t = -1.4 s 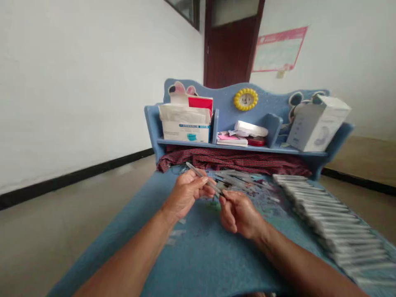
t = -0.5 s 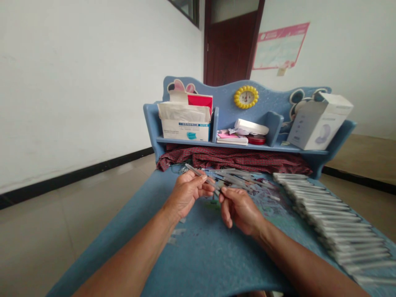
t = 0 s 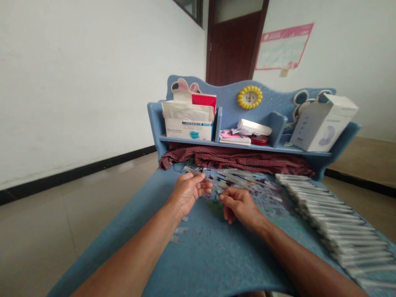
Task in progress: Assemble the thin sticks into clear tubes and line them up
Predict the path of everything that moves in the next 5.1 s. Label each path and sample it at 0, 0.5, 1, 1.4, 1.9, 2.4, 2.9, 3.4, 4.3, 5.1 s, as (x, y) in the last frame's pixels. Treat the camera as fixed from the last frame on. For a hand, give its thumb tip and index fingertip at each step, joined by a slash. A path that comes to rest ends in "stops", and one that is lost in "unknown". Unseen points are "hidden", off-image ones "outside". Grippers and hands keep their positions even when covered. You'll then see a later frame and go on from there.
clear pen tube: (199, 176) (193, 171) (193, 172) (193, 173) (195, 174) (201, 179) (204, 180) (205, 180) stops
small black pen tip: (221, 196) (220, 202) (220, 208) (219, 212) stops
small black pen tip: hidden hidden hidden (230, 183) (224, 189) stops
left hand: (206, 177)/(205, 177) (198, 172)/(198, 172) (199, 171)/(200, 172) (200, 171)/(200, 172) (203, 173)/(201, 174) (210, 179)/(208, 179) (211, 179)/(209, 180) stops
right hand: (219, 196)/(223, 204) (216, 216)/(223, 224) (214, 210)/(227, 215) (232, 186)/(234, 185) (225, 193)/(225, 194) (224, 196)/(224, 198) (224, 197)/(223, 199) (223, 196)/(224, 203) (223, 191)/(223, 203) (224, 189)/(223, 201)

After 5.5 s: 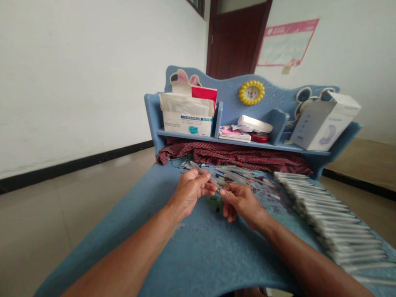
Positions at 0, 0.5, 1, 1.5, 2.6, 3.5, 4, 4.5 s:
clear pen tube: (205, 175) (210, 175) (227, 188) (239, 198) (231, 191) (230, 192) (228, 189) (229, 189)
clear pen cap: hidden hidden hidden hidden (210, 182) (214, 181) (212, 179) (221, 183)
left hand: (212, 175)/(209, 176) (215, 177)/(213, 173) (216, 193)/(217, 186) (215, 198)/(223, 192) (212, 182)/(213, 180) (213, 181)/(212, 181) (213, 179)/(213, 179) (219, 178)/(220, 181)
right hand: (220, 190)/(221, 198) (227, 186)/(227, 201) (237, 196)/(251, 207) (255, 211)/(269, 224) (249, 202)/(255, 214) (246, 202)/(248, 215) (247, 200)/(246, 210) unknown

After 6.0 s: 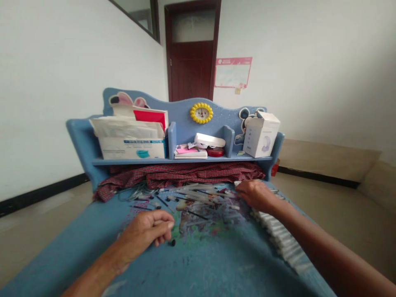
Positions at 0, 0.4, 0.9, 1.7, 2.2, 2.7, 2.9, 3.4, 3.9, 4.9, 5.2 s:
small black pen tip: (173, 243) (173, 243) (173, 243) (173, 243) (173, 243) (173, 243) (173, 243) (173, 250) (175, 212) (176, 216) (177, 220)
clear pen tube: hidden (202, 196) (172, 213) (144, 208) (151, 212) (153, 213) (159, 214) (134, 204) (146, 206) (153, 212) (156, 214)
thin black pen refill: (197, 215) (197, 215) (195, 220) (192, 227) (187, 231) (181, 229) (173, 220) hidden hidden hidden hidden
left hand: (175, 225)/(174, 228) (164, 215)/(163, 220) (170, 217)/(173, 217) (150, 206)/(151, 208) (156, 209)/(155, 214) (159, 211)/(158, 216) (162, 213)/(161, 216) (134, 203)/(138, 204) (148, 206)/(150, 209) (158, 210)/(160, 212) (159, 211)/(159, 214)
right hand: (241, 195)/(239, 196) (215, 206)/(215, 202) (192, 224)/(195, 228) (207, 237)/(206, 244) (205, 242)/(204, 249) (201, 237)/(200, 245) (188, 227)/(189, 233) (179, 252)/(180, 254) (176, 221)/(176, 217) (179, 224)/(177, 221) (180, 226)/(178, 227)

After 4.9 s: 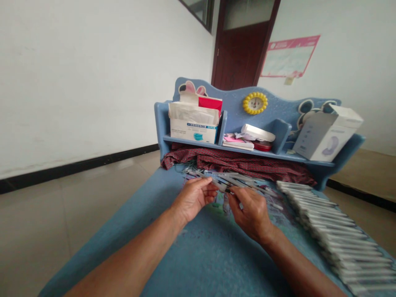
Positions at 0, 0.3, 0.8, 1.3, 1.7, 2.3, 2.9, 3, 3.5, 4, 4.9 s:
small black pen tip: (227, 190) (227, 193) (227, 196) (226, 196) (227, 198) (227, 198) (229, 200) (230, 200) (225, 201) (228, 199) (227, 198)
left hand: (213, 180)/(214, 183) (214, 181)/(214, 183) (216, 182)/(214, 184) (215, 180)/(214, 183) (217, 182)/(215, 185) (217, 182)/(216, 186) (217, 183)/(216, 185) (217, 183)/(217, 184) (221, 186)/(218, 193) (221, 189)/(221, 191) (221, 189)/(221, 192)
right hand: (231, 196)/(228, 194) (232, 198)/(228, 199) (229, 198)/(227, 208) (226, 199)/(227, 204) (229, 196)/(226, 210) (229, 197)/(226, 210) (233, 198)/(231, 211) (233, 199)/(232, 212) (226, 200)/(226, 214) (232, 196)/(227, 209) (227, 200)/(227, 210)

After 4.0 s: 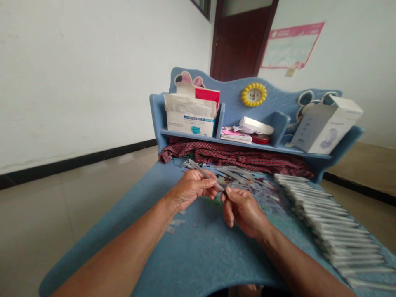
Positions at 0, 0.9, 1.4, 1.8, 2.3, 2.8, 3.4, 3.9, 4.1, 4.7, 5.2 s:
small black pen tip: (224, 191) (223, 190) (225, 190) (222, 191) (217, 201) (214, 205) (210, 211) stops
clear pen tube: (206, 175) (206, 175) (207, 175) (204, 174) (193, 169) (188, 161) (186, 160) (185, 161) (192, 166) (207, 175) (210, 178)
small black pen tip: hidden hidden hidden hidden hidden hidden hidden (220, 176) (221, 179) (227, 189) (226, 190)
left hand: (217, 182)/(217, 183) (217, 181)/(217, 184) (218, 181)/(218, 184) (216, 177)/(214, 182) (204, 169)/(205, 172) (191, 159)/(195, 160) (191, 158)/(195, 161) (195, 161)/(197, 164) (200, 165)/(200, 168) (215, 177)/(214, 181) (218, 180)/(217, 184)
right hand: (227, 188)/(223, 201) (223, 192)/(223, 202) (228, 187)/(223, 201) (223, 191)/(224, 199) (217, 202)/(219, 209) (206, 211)/(215, 212) (222, 179)/(223, 179) (222, 178)/(221, 178) (224, 181)/(221, 181) (227, 191)/(225, 190) (228, 191)/(226, 191)

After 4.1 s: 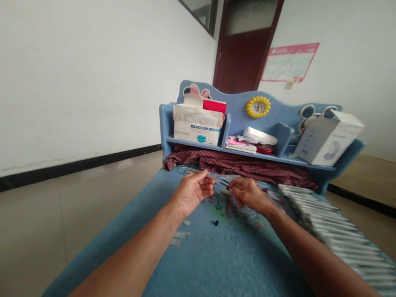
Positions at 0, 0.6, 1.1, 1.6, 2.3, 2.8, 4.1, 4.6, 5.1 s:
clear pen tube: (200, 174) (214, 184) (218, 187) stops
small black pen tip: (227, 188) (235, 199) stops
left hand: (208, 173)/(209, 176) (223, 187)/(221, 190) (225, 189)/(225, 193) (225, 188)/(226, 193) (225, 188)/(225, 193) (224, 187)/(225, 192) (226, 189)/(225, 193) stops
right hand: (230, 190)/(227, 191) (236, 201)/(233, 199) (236, 201)/(233, 201) (236, 202)/(231, 199) (236, 200)/(231, 201) (237, 199)/(234, 202) (235, 197)/(233, 206) stops

